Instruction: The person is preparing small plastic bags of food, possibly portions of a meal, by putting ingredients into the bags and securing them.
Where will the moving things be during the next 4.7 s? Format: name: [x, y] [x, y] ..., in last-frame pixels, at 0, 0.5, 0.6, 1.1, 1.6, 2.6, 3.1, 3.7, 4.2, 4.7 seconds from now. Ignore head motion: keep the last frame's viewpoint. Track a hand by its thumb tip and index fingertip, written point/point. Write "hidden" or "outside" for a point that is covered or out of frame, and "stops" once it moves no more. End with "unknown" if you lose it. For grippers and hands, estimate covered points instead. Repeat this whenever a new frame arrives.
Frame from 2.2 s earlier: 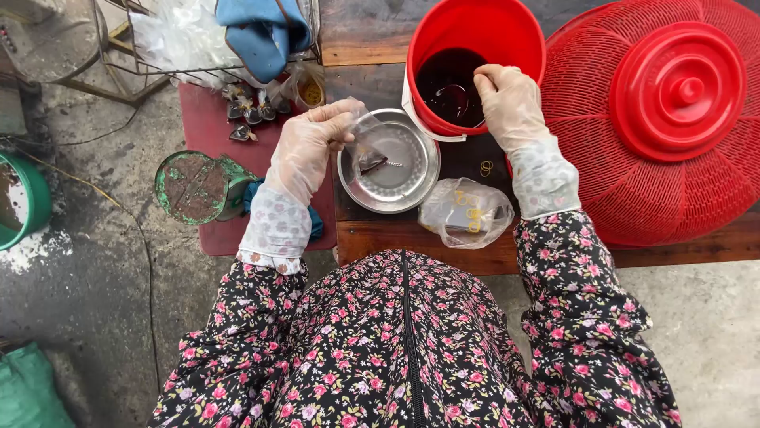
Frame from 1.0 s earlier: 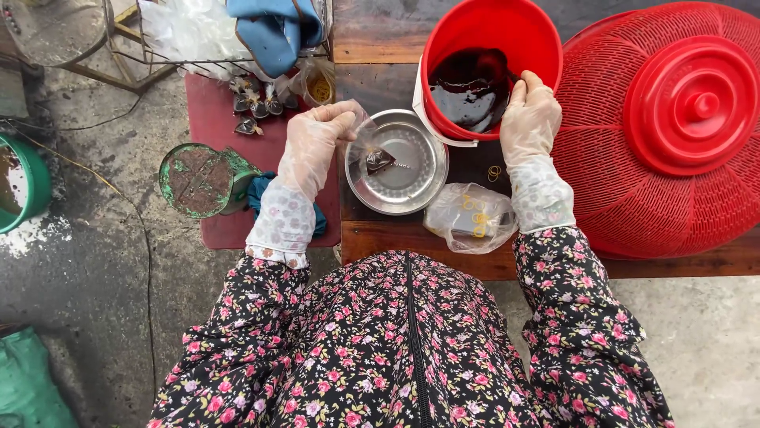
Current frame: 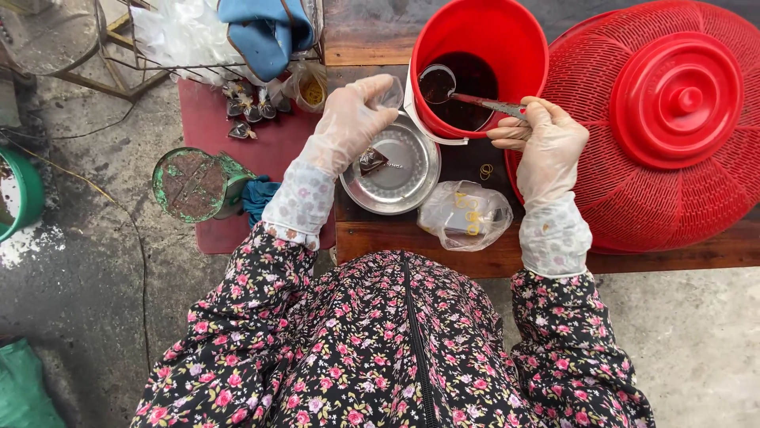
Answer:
metal ladle: [477, 101] [536, 110] [548, 114] [573, 122] [560, 137] [490, 114] [502, 88] stops
small clear plastic sauce bag: [388, 100] [440, 74] [450, 75] [478, 85] [487, 78] [468, 78] [474, 91] [462, 114] [462, 110] [457, 117]
left hand: [392, 115]/[386, 78] [437, 93]/[444, 56] [447, 95]/[455, 61] [480, 105]/[488, 79] [484, 100]/[488, 63] [457, 84]/[468, 61] [462, 95]/[454, 78] [461, 78]/[459, 73] [454, 81]/[448, 79] [448, 108]/[452, 94]
right hand: [535, 103]/[523, 100] [619, 107]/[599, 100] [638, 110]/[617, 103] [687, 133]/[663, 115] [612, 207]/[628, 178] [519, 88]/[526, 73] [489, 94]/[490, 94] [470, 111]/[472, 104] [478, 113]/[483, 108] [492, 111]/[494, 102]

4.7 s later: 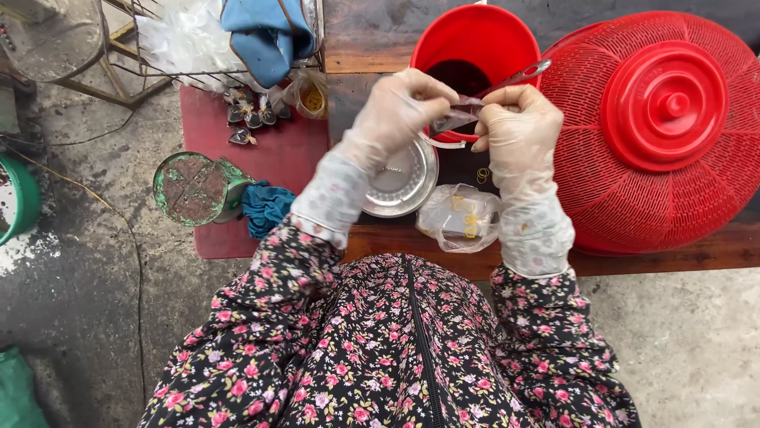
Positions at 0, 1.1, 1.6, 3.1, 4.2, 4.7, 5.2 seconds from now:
small clear plastic sauce bag: [455, 117] [450, 114] [444, 131] [432, 133] [427, 163] [434, 163] [438, 159]
left hand: [446, 107]/[450, 94] [468, 85]/[464, 79] [474, 127]/[476, 106] [462, 99]/[474, 94] [464, 138]/[457, 146] [473, 128]/[468, 142] [452, 149]/[456, 143]
right hand: [488, 111]/[490, 102] [469, 99]/[478, 64] [461, 91]/[467, 79] [469, 115]/[474, 102] [487, 136]/[467, 105] [487, 137]/[466, 113] [473, 135]/[472, 124]

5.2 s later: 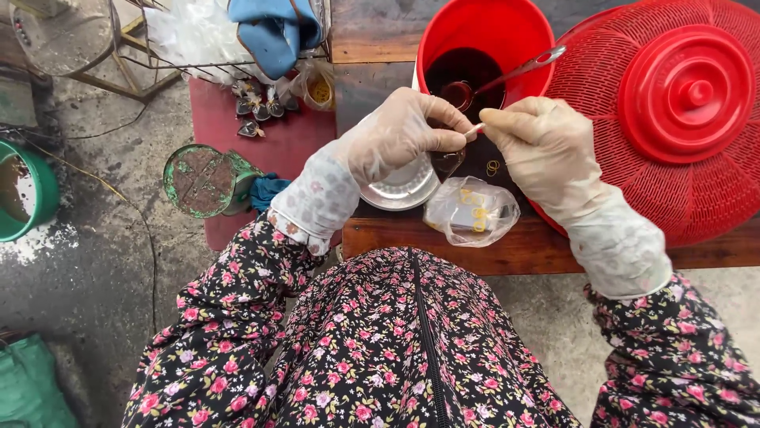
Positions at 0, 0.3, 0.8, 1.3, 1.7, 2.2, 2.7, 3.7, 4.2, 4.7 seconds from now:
small clear plastic sauce bag: [449, 155] [461, 153] [455, 151] [460, 146] [443, 143] [448, 152] [463, 153] [471, 197] [480, 208] [454, 140]
yellow rubber band: [492, 171] [492, 171] [492, 171] [492, 171] [492, 171] [503, 168] [546, 105] hidden hidden [474, 113]
left hand: [463, 144]/[468, 138] [470, 132]/[470, 126] [466, 128]/[467, 119] [466, 135]/[464, 127] [442, 139]/[436, 132] [443, 153]/[444, 142] [465, 157]/[472, 142] [479, 181]/[468, 175] [489, 182]/[473, 181] [439, 117]/[443, 126]
right hand: [485, 129]/[484, 118] [476, 130]/[478, 121] [469, 135]/[467, 127] [472, 136]/[476, 127] [491, 164]/[496, 162] [502, 168]/[505, 170] [480, 139]/[494, 130] [507, 132]/[502, 145] [514, 143]/[491, 147] [470, 140]/[462, 143]

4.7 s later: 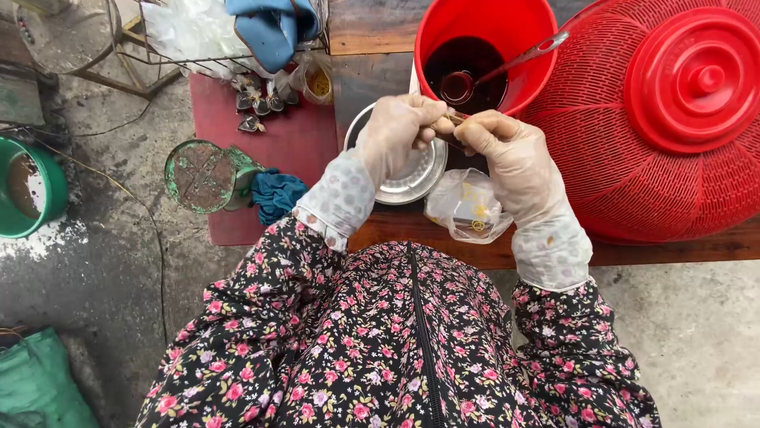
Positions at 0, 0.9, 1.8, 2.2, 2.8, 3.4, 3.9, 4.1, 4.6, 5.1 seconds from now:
small clear plastic sauce bag: [455, 128] [464, 104] [450, 93] [437, 96] [401, 93] [399, 105] [401, 105] [416, 128] [407, 148] [408, 154]
yellow rubber band: [457, 118] [458, 115] [441, 118] [434, 120] [429, 122] hidden hidden hidden hidden hidden
left hand: [440, 104]/[444, 113] [444, 111]/[450, 118] [438, 105]/[446, 111] [428, 104]/[444, 109] [423, 103]/[425, 106] [428, 121]/[426, 127] [420, 131]/[406, 84] [410, 119]/[398, 75] [414, 163]/[406, 146] [416, 165]/[413, 153]
right hand: [471, 129]/[463, 133] [450, 129]/[451, 119] [448, 126]/[448, 109] [452, 120]/[447, 123] [424, 154]/[431, 155] [436, 117]/[443, 95] [427, 130]/[433, 124] [442, 126]/[446, 124] [487, 190]/[484, 189] [463, 200]/[471, 194]

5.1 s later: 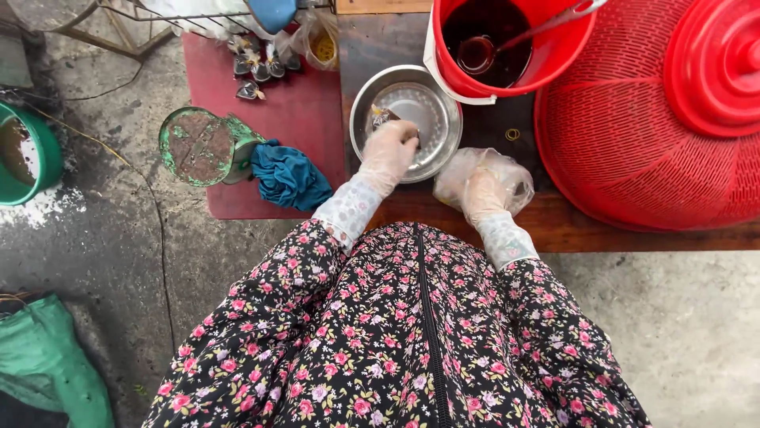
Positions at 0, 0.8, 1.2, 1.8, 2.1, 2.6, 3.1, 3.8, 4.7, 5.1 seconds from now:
metal ladle: [530, 33] [530, 33] [530, 33] [530, 33] [530, 33] [530, 33] [530, 33] [530, 33] [530, 33] [497, 13]
small clear plastic sauce bag: hidden [491, 147] [483, 124] [444, 92] [435, 98] [406, 103] [479, 75] [475, 78] [433, 55] [375, 58]
left hand: [416, 140]/[413, 128] [498, 127]/[497, 140] [457, 115]/[465, 111] [443, 108]/[441, 54] [422, 75]/[434, 51] [411, 52]/[415, 53] [472, 67]/[446, 62] [464, 69]/[471, 67] [413, 61]/[421, 40] [366, 53]/[372, 50]
right hand: [464, 177]/[471, 171] [496, 157]/[497, 147] [499, 136]/[499, 115] [448, 104]/[440, 68] [432, 79]/[438, 78] [438, 64]/[439, 61] [477, 78]/[469, 64] [482, 76]/[485, 74] [534, 55]/[540, 70] outside

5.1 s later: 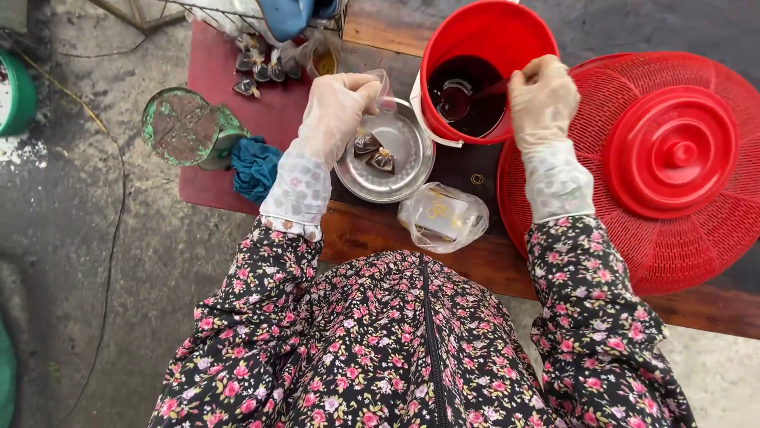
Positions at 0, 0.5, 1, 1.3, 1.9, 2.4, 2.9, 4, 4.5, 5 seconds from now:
metal ladle: [492, 89] [467, 96] [509, 98] [503, 94] [486, 102] [543, 127] [621, 169] [562, 184] [526, 137] hidden
small clear plastic sauce bag: [380, 94] [411, 99] [408, 104] [405, 105] [410, 89] [454, 73] [497, 101] [514, 96] [493, 87] [492, 94]
left hand: [374, 87]/[378, 86] [413, 108]/[414, 97] [410, 120]/[410, 96] [406, 121]/[408, 95] [416, 104]/[419, 86] [448, 93]/[459, 61] [490, 120]/[501, 97] [505, 120]/[508, 80] [482, 105]/[493, 85] [485, 107]/[489, 96]
right hand: [514, 75]/[527, 75] [480, 82]/[480, 81] [546, 76]/[548, 77] [535, 74]/[528, 71] [536, 105]/[524, 103] [622, 129]/[601, 122] [735, 181]/[703, 165] [575, 245]/[586, 228] [563, 126]/[560, 114] [507, 96]/[501, 104]

